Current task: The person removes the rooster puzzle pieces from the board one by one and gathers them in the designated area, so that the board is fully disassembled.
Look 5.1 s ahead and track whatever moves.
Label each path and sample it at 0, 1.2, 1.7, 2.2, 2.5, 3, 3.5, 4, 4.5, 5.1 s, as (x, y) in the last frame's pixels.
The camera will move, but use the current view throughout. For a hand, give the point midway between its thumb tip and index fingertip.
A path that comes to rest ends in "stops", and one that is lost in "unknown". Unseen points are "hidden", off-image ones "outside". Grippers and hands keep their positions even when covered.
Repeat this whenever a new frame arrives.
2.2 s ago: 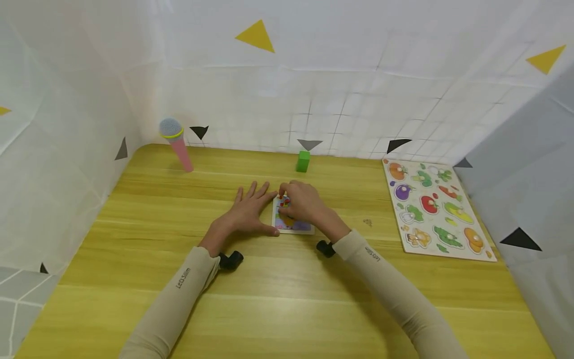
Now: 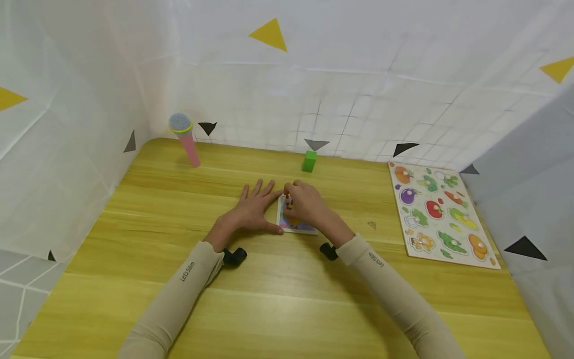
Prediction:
puzzle corner piece with red sun and rooster head: (288, 200) (316, 200) (328, 199) (332, 201) stops
right hand: (291, 204) (321, 202) (331, 202) (335, 204) (336, 204) (330, 204) (312, 206) (297, 208) (289, 211) (288, 212)

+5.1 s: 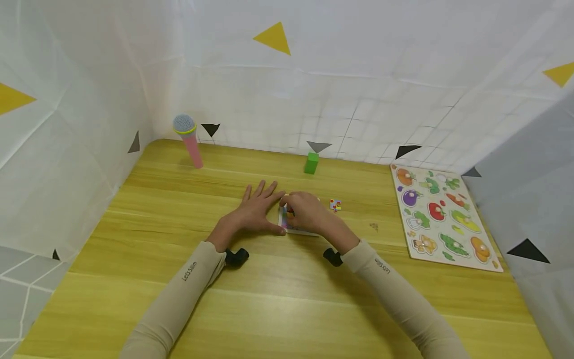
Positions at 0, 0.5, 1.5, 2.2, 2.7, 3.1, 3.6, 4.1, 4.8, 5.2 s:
blue-green puzzle edge piece with rooster chest: (286, 211) (288, 210) (288, 210) (289, 209) (293, 208) (298, 209) (310, 212) (322, 213) (333, 215) (334, 216)
right hand: (290, 214) (291, 214) (290, 214) (290, 213) (293, 208) (301, 211) (312, 215) (325, 215) (335, 218) (336, 218)

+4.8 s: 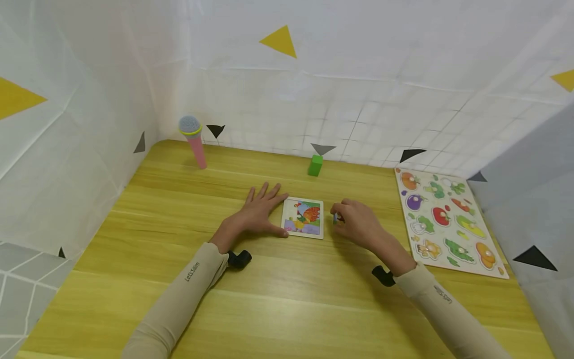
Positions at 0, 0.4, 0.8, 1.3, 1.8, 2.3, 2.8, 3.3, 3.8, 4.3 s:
right hand: (339, 221) (340, 221) (340, 222) (338, 221) (327, 219) (313, 220) (299, 221) (293, 225) stops

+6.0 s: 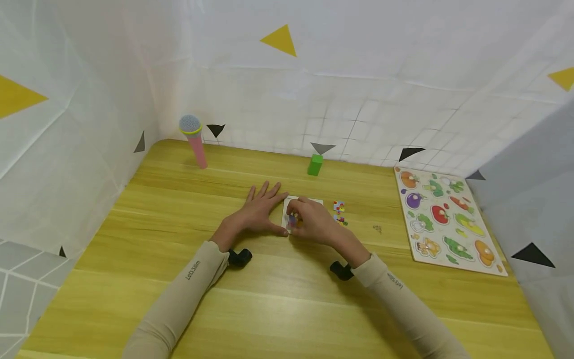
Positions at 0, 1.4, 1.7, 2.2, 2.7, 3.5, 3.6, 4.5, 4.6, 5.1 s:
purple puzzle corner piece: (293, 220) (324, 224) (329, 226) (338, 231) (337, 235) stops
right hand: (296, 223) (327, 228) (333, 229) (341, 233) (342, 238) (340, 234) (339, 232) (321, 222) (318, 220) (308, 212)

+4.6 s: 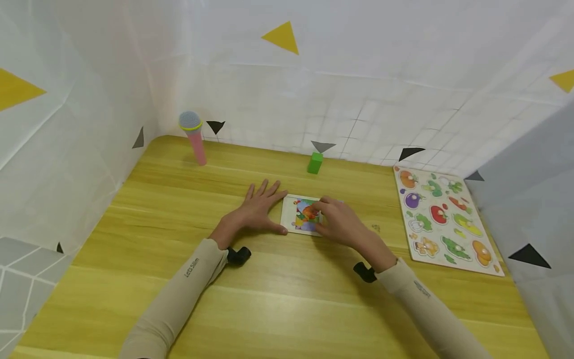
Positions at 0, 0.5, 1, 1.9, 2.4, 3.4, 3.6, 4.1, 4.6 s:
blue sky puzzle edge piece: (302, 203) (302, 203) (300, 204) (298, 204) (300, 203) (307, 198) (311, 198) (321, 200) (333, 203)
right hand: (318, 219) (308, 210) (303, 204) (302, 207) (304, 206) (308, 200) (310, 201) (318, 203) (332, 206)

